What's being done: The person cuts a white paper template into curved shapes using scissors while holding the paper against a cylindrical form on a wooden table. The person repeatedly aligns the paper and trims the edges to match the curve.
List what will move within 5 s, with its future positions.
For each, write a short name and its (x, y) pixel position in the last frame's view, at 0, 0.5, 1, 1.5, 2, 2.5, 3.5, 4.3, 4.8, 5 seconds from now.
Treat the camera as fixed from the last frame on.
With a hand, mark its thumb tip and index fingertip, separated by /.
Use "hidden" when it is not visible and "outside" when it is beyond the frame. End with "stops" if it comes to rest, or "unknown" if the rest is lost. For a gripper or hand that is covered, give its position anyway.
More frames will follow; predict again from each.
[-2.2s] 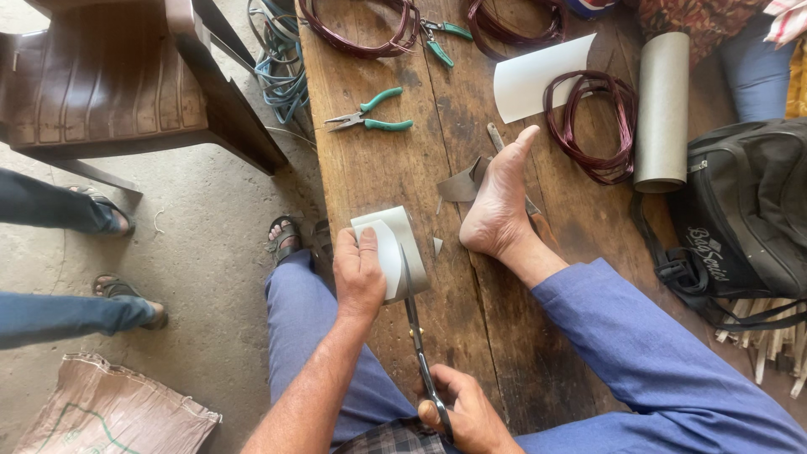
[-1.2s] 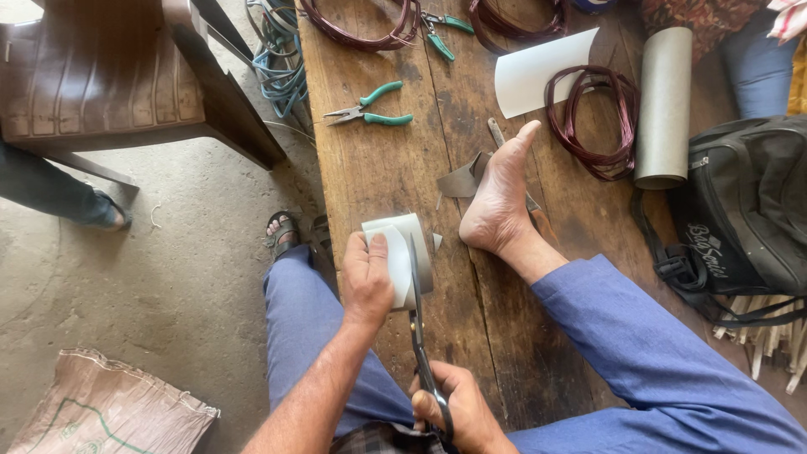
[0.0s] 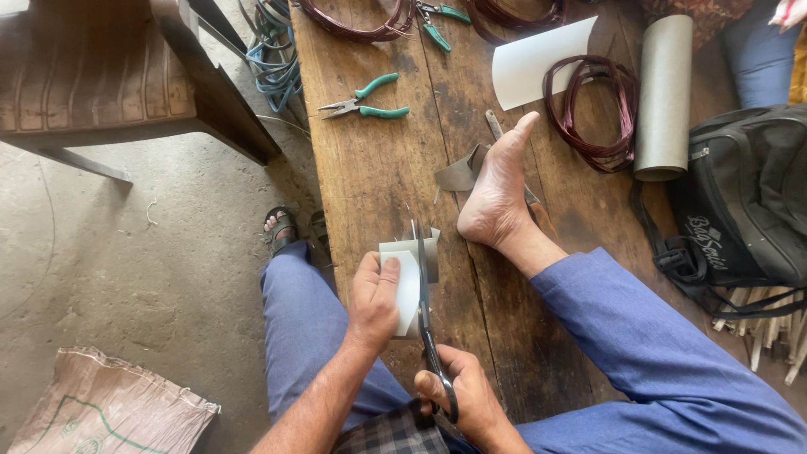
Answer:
black-handled scissors: (425, 322) (431, 326) (432, 319) (431, 316) (432, 318) (428, 319) (435, 317) (413, 331) stops
small white curved paper template: (403, 293) (402, 296) (406, 303) (407, 303) (404, 303) (403, 301) (392, 289) (382, 261) stops
folded gray insulation paper stack: (416, 267) (409, 274) (413, 277) (411, 278) (410, 279) (407, 278) (389, 268) (372, 245) stops
left hand: (393, 258)/(402, 265) (399, 263)/(408, 267) (404, 270)/(415, 266) (404, 270)/(415, 266) (402, 272)/(413, 269) (401, 270)/(410, 267) (383, 258)/(391, 257) (359, 236)/(364, 239) stops
right hand: (419, 377)/(424, 381) (440, 398)/(428, 386) (439, 393)/(427, 384) (423, 387)/(425, 376) (429, 383)/(437, 390) (428, 389)/(428, 377) (429, 384)/(426, 376) (402, 406)/(418, 394) (397, 406)/(419, 398) (401, 408)/(419, 404)

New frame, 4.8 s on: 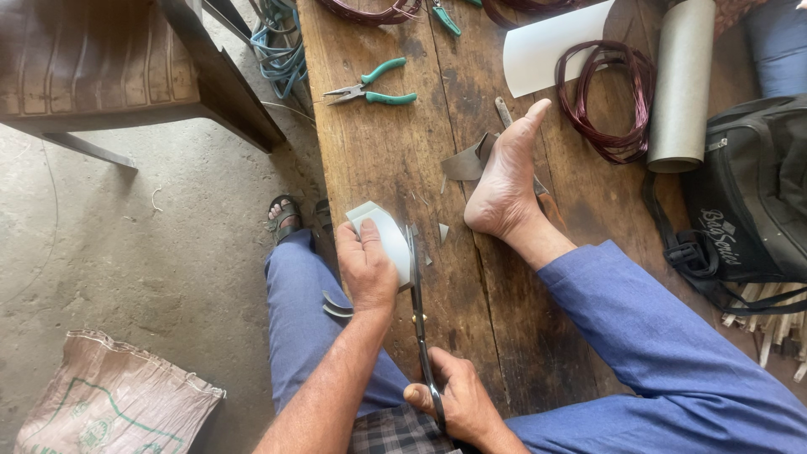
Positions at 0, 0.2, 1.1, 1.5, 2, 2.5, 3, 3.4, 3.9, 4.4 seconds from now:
black-handled scissors: (419, 319) (418, 320) (468, 305) (450, 307) (431, 341) stops
small white curved paper template: (390, 246) (390, 246) (388, 271) (395, 290) (399, 300) (356, 282) (365, 341) (362, 290) (579, 222) (420, 249)
folded gray insulation paper stack: (380, 230) (379, 229) (393, 252) (404, 268) (416, 275) (466, 269) (467, 276) (489, 275) (503, 275) (516, 275)
gray paper offcut strip: (335, 303) (335, 303) (335, 303) (335, 303) (335, 303) (350, 276) (360, 258) (366, 247) (503, 246) (625, 245)
gray paper offcut strip: (335, 313) (335, 313) (335, 313) (335, 313) (335, 313) (349, 284) (359, 264) (365, 252) (526, 286) (679, 318)
left hand: (365, 222)/(372, 223) (365, 221)/(371, 222) (380, 240)/(391, 242) (390, 256)/(402, 259) (401, 268)/(415, 266) (353, 251)/(363, 254) (379, 325)/(372, 315) (369, 269)/(369, 270) (591, 212)/(577, 208) (422, 236)/(422, 216)
right hand: (406, 391)/(427, 383) (409, 393)/(426, 389) (461, 363)/(486, 351) (466, 366)/(473, 337) (444, 356)/(447, 334) (477, 301)/(477, 294) (481, 306)/(482, 299) (495, 309)/(495, 303) (461, 345)/(466, 339) (518, 305)/(517, 304)

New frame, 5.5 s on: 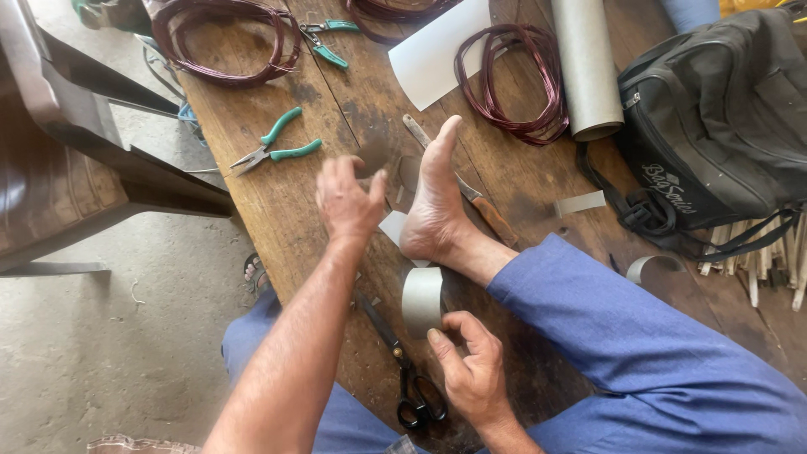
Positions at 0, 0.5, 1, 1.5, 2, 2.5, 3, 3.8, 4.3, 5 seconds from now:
folded gray insulation paper stack: (422, 300) (414, 299) (402, 311) (404, 317) (386, 333) (383, 345) (387, 341) (386, 399) (371, 390) (393, 366)
curled gray cut paper pieces: (382, 169) (380, 148) (409, 182) (347, 265) (335, 326) (342, 345) (343, 346) (343, 350) (339, 347) (345, 343)
left hand: (378, 175)/(358, 167) (383, 169)/(374, 129) (408, 176)/(395, 173) (323, 260)/(317, 259) (329, 307)/(325, 301) (335, 321)/(345, 313) (338, 322)/(349, 312) (338, 321)/(351, 322) (333, 321)/(349, 323) (342, 331)/(354, 322)
right hand: (432, 334)/(438, 329) (424, 328)/(430, 325) (417, 335)/(421, 330) (430, 348)/(425, 333) (423, 349)/(418, 338) (389, 351)/(393, 335) (394, 339)/(396, 318) (399, 378)/(377, 374) (388, 382)/(367, 375) (396, 339)/(394, 329)

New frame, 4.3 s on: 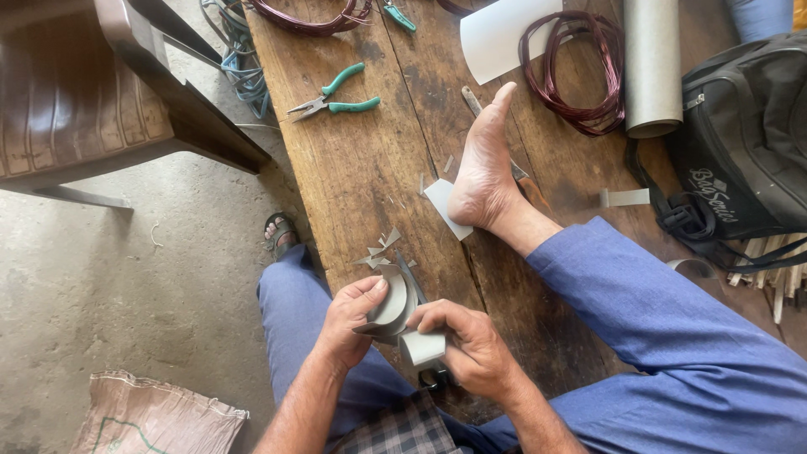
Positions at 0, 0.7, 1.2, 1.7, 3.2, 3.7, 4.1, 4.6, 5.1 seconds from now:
folded gray insulation paper stack: (424, 347) (442, 329) (453, 310) (452, 306) (461, 298) (437, 323) (441, 329) (457, 315) (452, 317)
curled gray cut paper pieces: (393, 304) (398, 302) (394, 302) (393, 303) (403, 319) (388, 313) (405, 317) (404, 306) (393, 303)
left hand: (382, 282)/(396, 286) (389, 293)/(399, 287) (381, 293)/(391, 289) (381, 295)/(391, 290) (399, 311)/(402, 305) (383, 315)/(388, 305) (403, 305)/(413, 301) (408, 311)/(407, 277) (389, 309)/(395, 279)
right hand: (439, 342)/(423, 332) (446, 304)/(444, 294) (458, 295)/(469, 261) (458, 292)/(475, 267) (471, 290)/(488, 258) (448, 306)/(460, 269) (447, 307)/(453, 275) (465, 298)/(465, 282) (459, 300)/(460, 285)

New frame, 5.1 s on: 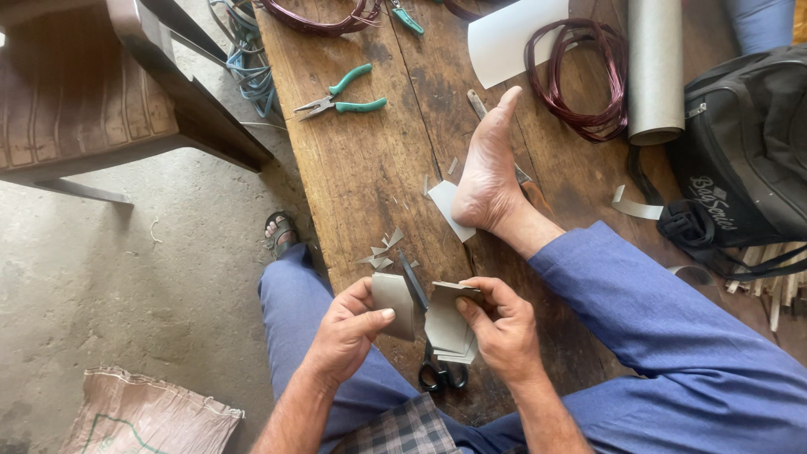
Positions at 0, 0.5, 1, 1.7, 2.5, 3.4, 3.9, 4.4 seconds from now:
folded gray insulation paper stack: (451, 320) (418, 356) (395, 353) (380, 385) (283, 399) outside (62, 450) outside
curled gray cut paper pieces: (393, 305) (391, 320) (386, 353) (358, 373) (283, 399) outside (62, 450) outside
left hand: (390, 311)/(396, 282) (384, 307)/(393, 283) (360, 312)/(393, 318) (362, 379)/(357, 355) (277, 388)/(281, 367) outside/(89, 437) (49, 447)/(43, 414) outside
right hand: (458, 303)/(460, 289) (437, 344)/(426, 335) (437, 331)/(419, 320) (385, 362)/(382, 353) (370, 448)/(375, 382) (97, 219)/(160, 160) (408, 300)/(412, 250) (384, 266)/(383, 247)

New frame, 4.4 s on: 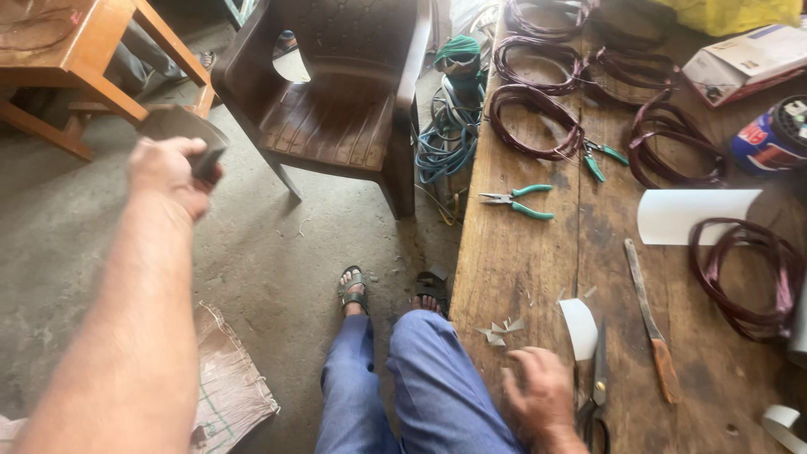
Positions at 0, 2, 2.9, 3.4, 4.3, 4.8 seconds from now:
folded gray insulation paper stack: (184, 136) hidden outside outside hidden hidden
curled gray cut paper pieces: (184, 136) hidden outside outside hidden hidden
gray paper roll: (801, 322) hidden (488, 293) (475, 302) (471, 302) (479, 286)
left hand: (196, 141)/(177, 136) outside (196, 20)/outside (198, 18)/outside (282, 88)/(277, 63) (515, 380)/(508, 345)
right hand: (508, 371)/(515, 354) (632, 345)/(643, 329) (526, 325)/(527, 316) (522, 345)/(518, 327) (508, 343)/(517, 325) (530, 333)/(529, 320)

